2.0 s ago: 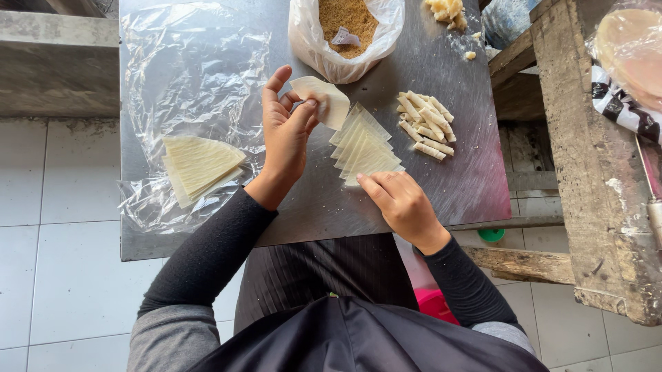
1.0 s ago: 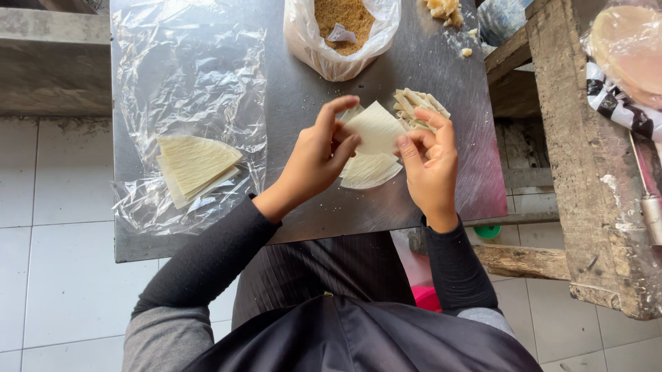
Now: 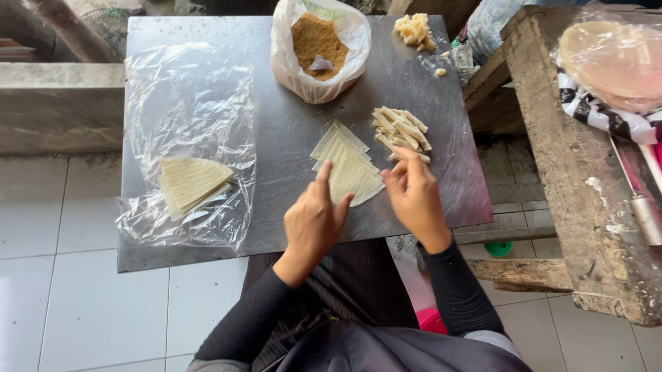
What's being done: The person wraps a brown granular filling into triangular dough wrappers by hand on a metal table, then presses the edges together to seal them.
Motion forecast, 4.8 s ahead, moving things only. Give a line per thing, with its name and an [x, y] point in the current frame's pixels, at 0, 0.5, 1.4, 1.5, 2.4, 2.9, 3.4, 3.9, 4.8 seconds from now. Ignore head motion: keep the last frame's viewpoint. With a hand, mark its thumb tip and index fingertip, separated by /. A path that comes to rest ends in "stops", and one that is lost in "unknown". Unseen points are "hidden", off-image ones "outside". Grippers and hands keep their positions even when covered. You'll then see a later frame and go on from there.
left hand: [348, 196]/[324, 162] [356, 180]/[316, 150] stops
right hand: [383, 172]/[394, 148] [458, 78]/[447, 56] [431, 58]/[412, 48] [429, 57]/[409, 48] [366, 165]/[349, 146] [363, 167]/[339, 157] [362, 141]/[334, 134] [362, 164]/[336, 144] [360, 135]/[335, 134]

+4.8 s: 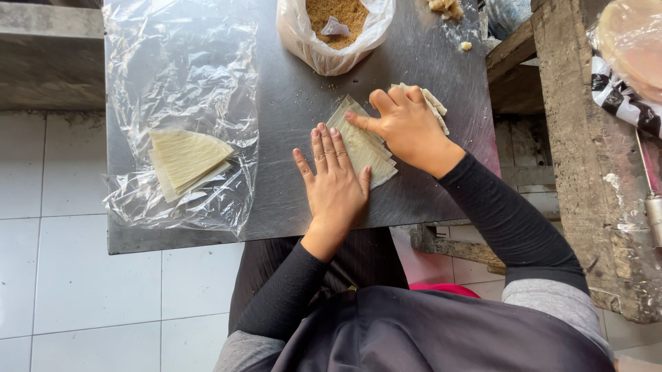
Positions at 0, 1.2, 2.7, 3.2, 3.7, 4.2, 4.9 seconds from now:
small dab of pale paste: [465, 46] [460, 55] [359, 91] [364, 103] [356, 113] hidden hidden
right hand: [377, 121]/[348, 118] [483, 74]/[460, 51] [381, 103]/[364, 87] [396, 106]/[370, 99] [384, 130]/[360, 112] [381, 113]/[363, 96] [368, 134]/[345, 116]

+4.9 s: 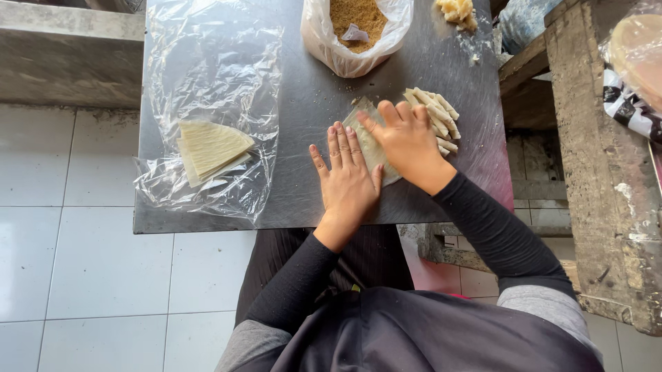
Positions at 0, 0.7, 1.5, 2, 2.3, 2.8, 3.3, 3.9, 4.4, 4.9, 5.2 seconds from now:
small plastic scoop: [355, 33] [355, 33] [355, 33] [355, 33] [355, 33] [355, 33] [355, 33] [355, 33] [355, 33] [348, 22] [344, 16]
right hand: [382, 132]/[361, 114] [400, 114]/[368, 102] [385, 151]/[365, 131] [387, 106]/[363, 92] [398, 124]/[372, 111] [375, 119]/[354, 102] [509, 82]/[491, 45] [496, 75]/[501, 63] [361, 34]/outside outside [356, 8]/outside

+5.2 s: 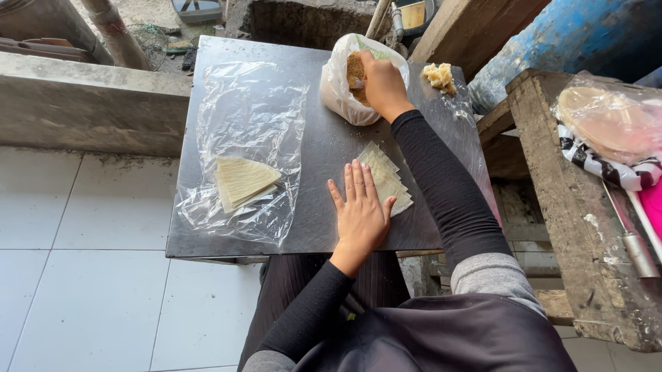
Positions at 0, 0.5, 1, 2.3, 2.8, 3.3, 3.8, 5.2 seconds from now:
small plastic scoop: [357, 83] [376, 73] [417, 145] [399, 210] [420, 192] [380, 94] stops
left hand: [392, 195]/[362, 166] [385, 195]/[368, 166] [374, 215]/[364, 188] [365, 214]/[356, 189] [364, 216]/[354, 191] [379, 212]/[374, 186] [390, 210]/[393, 187] [387, 210]/[394, 193]
right hand: [366, 77]/[360, 57] [384, 72]/[389, 49] [430, 147]/[441, 125] [406, 210]/[396, 194] [423, 179]/[416, 170] [388, 97]/[400, 69] [414, 204]/[426, 184] [406, 220]/[400, 178]

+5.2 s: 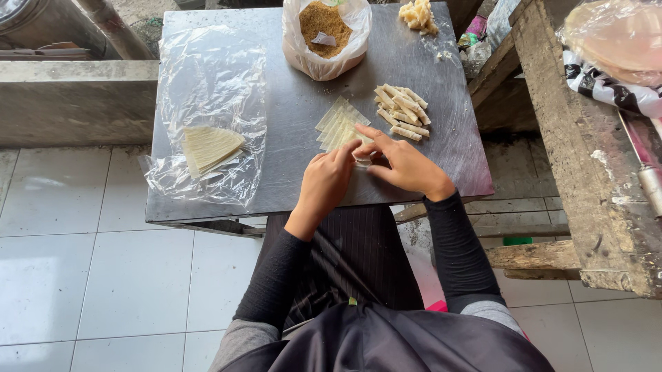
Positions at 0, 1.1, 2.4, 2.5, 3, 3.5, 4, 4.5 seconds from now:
triangular dough wrapper: [361, 156] [355, 145] [359, 146] [357, 144] [355, 147] [353, 135] stops
left hand: [353, 160]/[356, 141] [353, 150]/[350, 125] [349, 145]/[355, 126] [350, 144]/[352, 123] [349, 142]/[347, 119] [347, 135]/[336, 109] [348, 132]/[336, 111] [348, 133]/[343, 113]
right hand: [371, 167]/[357, 124] [359, 151]/[356, 116] [362, 146]/[359, 113] [360, 143]/[360, 111] [360, 146]/[361, 113] [358, 135]/[360, 106] stops

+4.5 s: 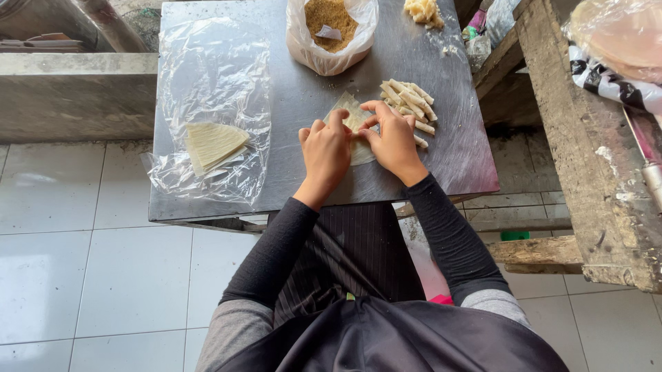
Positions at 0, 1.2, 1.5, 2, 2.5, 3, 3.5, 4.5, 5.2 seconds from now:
triangular dough wrapper: [356, 130] [384, 90] [442, 114] [433, 99] [433, 99] [433, 99] [433, 99] [433, 99] hidden
small plastic scoop: [329, 33] [329, 33] [329, 33] [329, 33] [326, 15] [323, 20] [321, 24] [325, 19] [358, 39]
left hand: [350, 132]/[345, 112] [349, 136]/[324, 97] [349, 143]/[330, 111] [347, 151]/[328, 121] [346, 149]/[331, 120] [344, 148]/[329, 117] [344, 148]/[330, 117] [346, 149]/[331, 119] [340, 147]/[325, 121]
right hand: [359, 130]/[363, 105] [390, 93]/[400, 72] [448, 112]/[458, 98] [352, 41]/[349, 17] [344, 3]/outside [334, 5]/outside [333, 13]/outside [335, 16]/outside [370, 35]/[376, 8]

